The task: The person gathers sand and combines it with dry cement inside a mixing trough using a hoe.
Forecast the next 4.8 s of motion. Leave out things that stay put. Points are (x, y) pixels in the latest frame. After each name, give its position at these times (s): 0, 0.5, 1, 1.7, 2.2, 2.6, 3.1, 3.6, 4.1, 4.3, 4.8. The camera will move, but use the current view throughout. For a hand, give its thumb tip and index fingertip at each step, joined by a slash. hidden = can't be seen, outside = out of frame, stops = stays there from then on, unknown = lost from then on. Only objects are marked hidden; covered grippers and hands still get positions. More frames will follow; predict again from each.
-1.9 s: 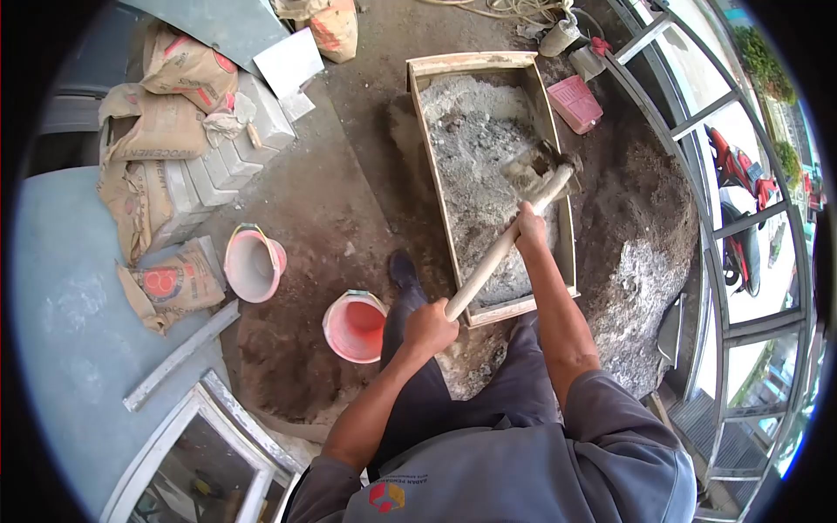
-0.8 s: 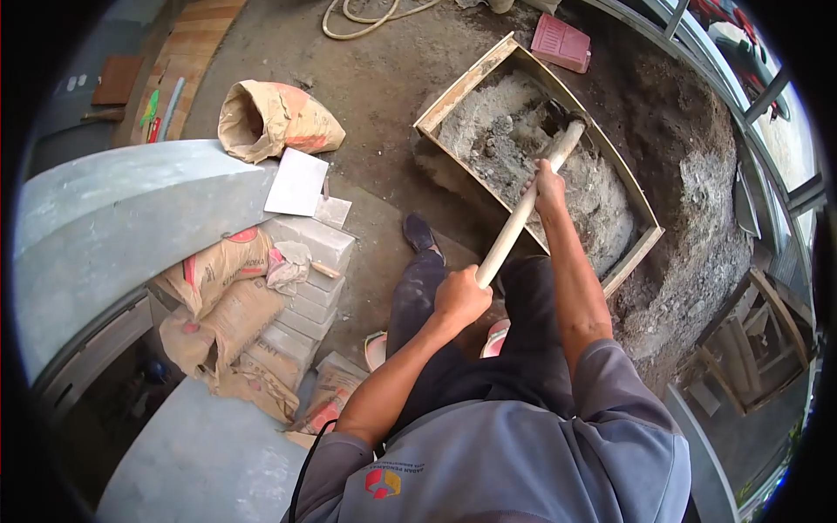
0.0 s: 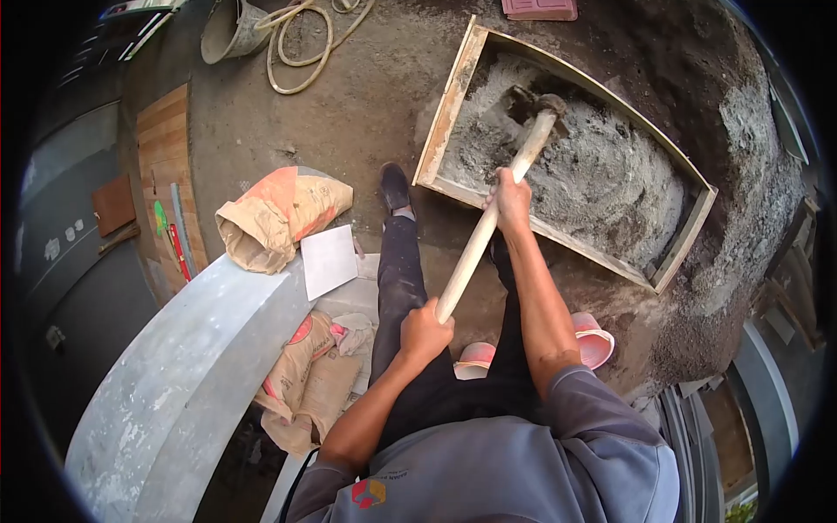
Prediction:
hoe with wooden handle: (506, 190) (449, 182) (474, 132) (480, 141) (490, 184) (498, 186) (475, 89) (540, 127) (492, 73) (552, 114) (505, 79)
left hand: (447, 315)/(439, 309) (374, 278)/(369, 272) (388, 205)/(384, 198) (395, 211)/(389, 202) (282, 395)/(306, 370) (436, 174)/(423, 162) (386, 84)/(385, 78) (416, 78)/(421, 71) (356, 16)/(360, 10) (414, 35)/(419, 28) (381, 31)/(383, 26)
right hand: (500, 168)/(497, 175) (456, 162)/(453, 171) (483, 115)/(477, 124) (489, 123)/(482, 131) (524, 152)/(516, 157) (539, 161)/(529, 165) (501, 91)/(488, 94) (569, 129)/(556, 130) (499, 63)/(489, 65) (566, 98)/(555, 99) (515, 74)/(503, 75)

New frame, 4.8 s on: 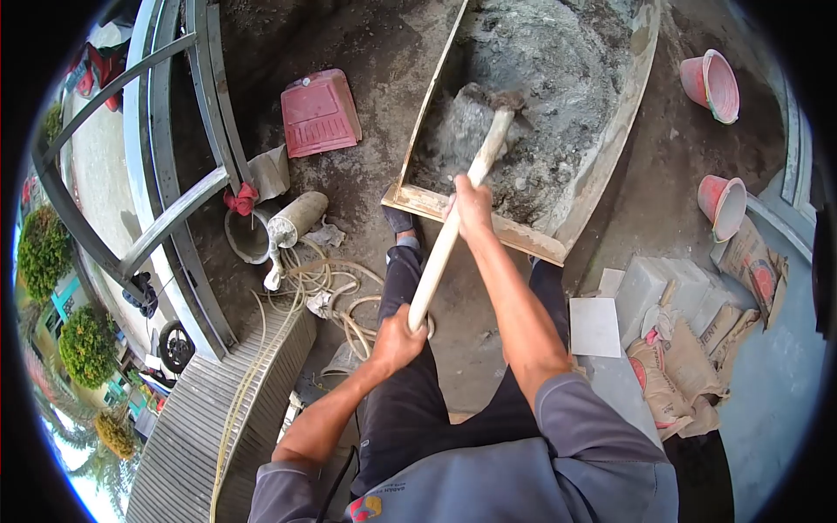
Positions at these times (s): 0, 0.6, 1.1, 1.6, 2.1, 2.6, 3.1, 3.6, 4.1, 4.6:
hoe with wooden handle: (468, 191) (458, 210) (594, 176) (563, 242) (522, 195) (616, 155) (553, 203) (556, 141) (543, 179) (499, 155)
left hand: (422, 323)/(414, 317) (437, 340)/(427, 334) (536, 300)/(525, 293) (496, 383)/(487, 369) (488, 318)/(477, 309) (545, 285)/(535, 273) (493, 337)/(483, 327) (511, 265)/(501, 254) (463, 337)/(454, 325) (472, 302)/(460, 294)
right hand: (458, 175)/(459, 185) (448, 193)/(449, 205) (588, 154)/(586, 165) (552, 228)/(551, 235) (513, 176)/(512, 186) (606, 135)/(603, 146) (539, 195)/(538, 202) (551, 118)/(550, 128) (520, 174)/(522, 183) (485, 148)/(487, 158)

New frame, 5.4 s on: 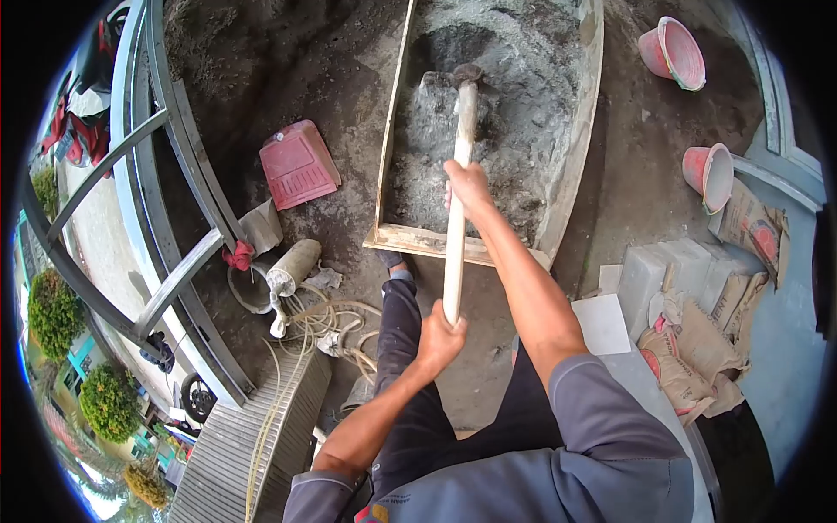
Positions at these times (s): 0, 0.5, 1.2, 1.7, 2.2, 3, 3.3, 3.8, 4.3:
hoe with wooden handle: (462, 170) (547, 129) (578, 125) (543, 146) (552, 106) (524, 112) (464, 69) (525, 120) (455, 72)
left hand: (461, 316)/(449, 313) (521, 252)/(512, 242) (524, 286)/(513, 273) (518, 262)/(509, 254) (499, 278)/(487, 265) (476, 290)/(466, 278) (468, 194)/(461, 190) (497, 296)/(482, 287) (460, 195)/(451, 193)
right hand: (446, 164)/(450, 175) (537, 105)/(540, 117) (560, 120)/(561, 131) (531, 126)/(532, 137) (528, 103)/(532, 115) (493, 107)/(498, 116) (453, 52)/(459, 64) (502, 122)/(506, 131) (442, 57)/(445, 70)

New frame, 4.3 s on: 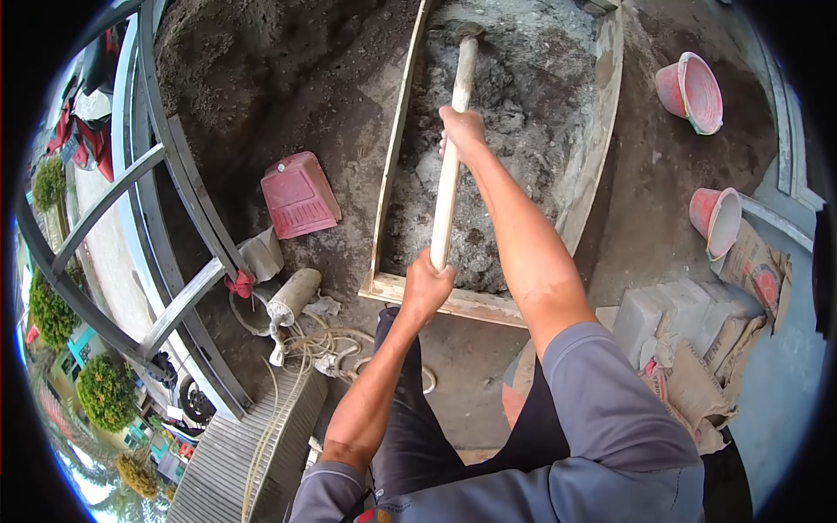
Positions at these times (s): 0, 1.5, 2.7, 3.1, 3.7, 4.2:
hoe with wooden handle: (455, 131) (598, 112) (527, 108) (537, 167) (471, 112) (591, 88)
left hand: (451, 267)/(443, 262) (571, 242)/(560, 235) (522, 231)/(512, 226) (496, 340)/(484, 325) (482, 247)/(474, 246) (552, 231)/(543, 221)
right hand: (443, 109)/(445, 124) (589, 77)/(586, 90) (512, 81)/(512, 94) (520, 167)/(523, 176) (457, 94)/(458, 106) (575, 68)/(576, 81)

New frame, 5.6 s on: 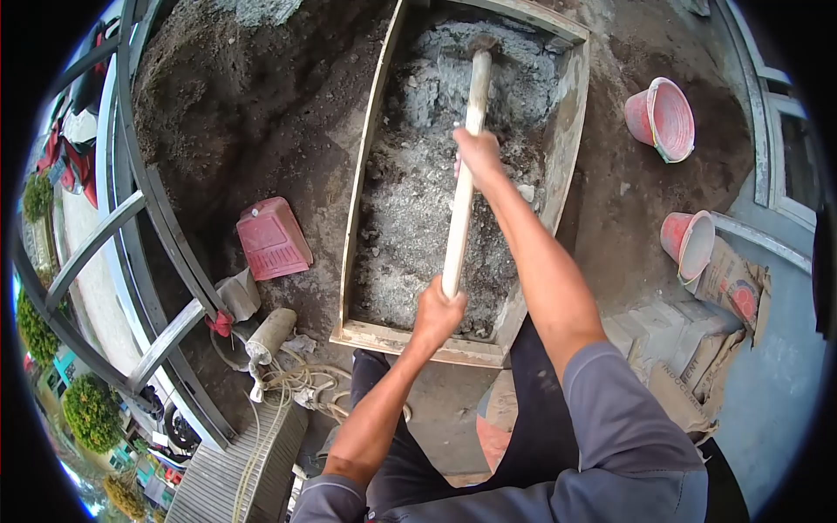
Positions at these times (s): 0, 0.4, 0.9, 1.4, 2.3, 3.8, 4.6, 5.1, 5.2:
hoe with wooden handle: (469, 150) (495, 135) (445, 166) (530, 199) (491, 272) (556, 322) (629, 240) (618, 208) (646, 208)
left hand: (461, 293)/(454, 288) (457, 312)/(450, 301) (454, 323)/(446, 315) (485, 385)/(475, 369) (457, 428)/(447, 415) (533, 410)/(523, 410) (648, 344)/(629, 348) (668, 331)/(654, 337) (695, 319)/(687, 328)
right hand: (456, 135)/(459, 145) (467, 143)/(473, 149) (429, 156)/(436, 166) (504, 206)/(510, 213) (475, 248)/(478, 259) (674, 380)/(669, 378) (766, 176)/(764, 185) (744, 109)/(740, 112) (737, 78)/(732, 82)

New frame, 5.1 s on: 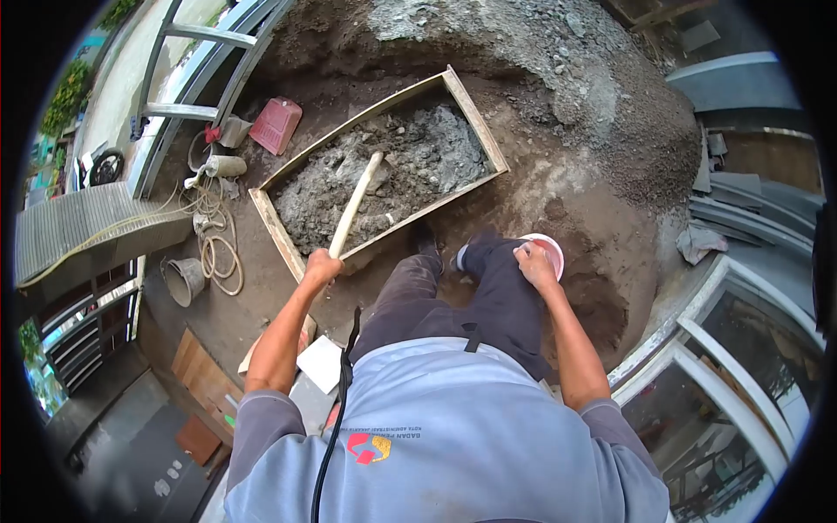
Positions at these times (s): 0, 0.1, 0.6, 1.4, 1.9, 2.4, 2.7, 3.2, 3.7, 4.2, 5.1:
hoe with wooden handle: (354, 201) (351, 199) (421, 154) (456, 148) (421, 139) (463, 139) (401, 124) (451, 99) (409, 118) (452, 127) (459, 144)
left hand: (340, 267)/(336, 269) (346, 262)/(342, 265) (471, 213)/(468, 218) (524, 153)/(521, 160) (507, 135)/(503, 141) (543, 119)/(537, 126) (471, 91)/(465, 96) (518, 59)/(516, 65) (473, 82)/(468, 88) (521, 120)/(519, 128) (532, 110)/(531, 118)
right hand: (516, 249)/(519, 254) (514, 223)/(517, 228) (428, 137)/(443, 151) (440, 153)/(449, 150) (405, 147)/(412, 140) (442, 151)/(447, 141) (381, 143)/(380, 132) (443, 110)/(443, 101) (393, 135)/(393, 126) (440, 134)/(446, 132) (451, 155)/(453, 149)

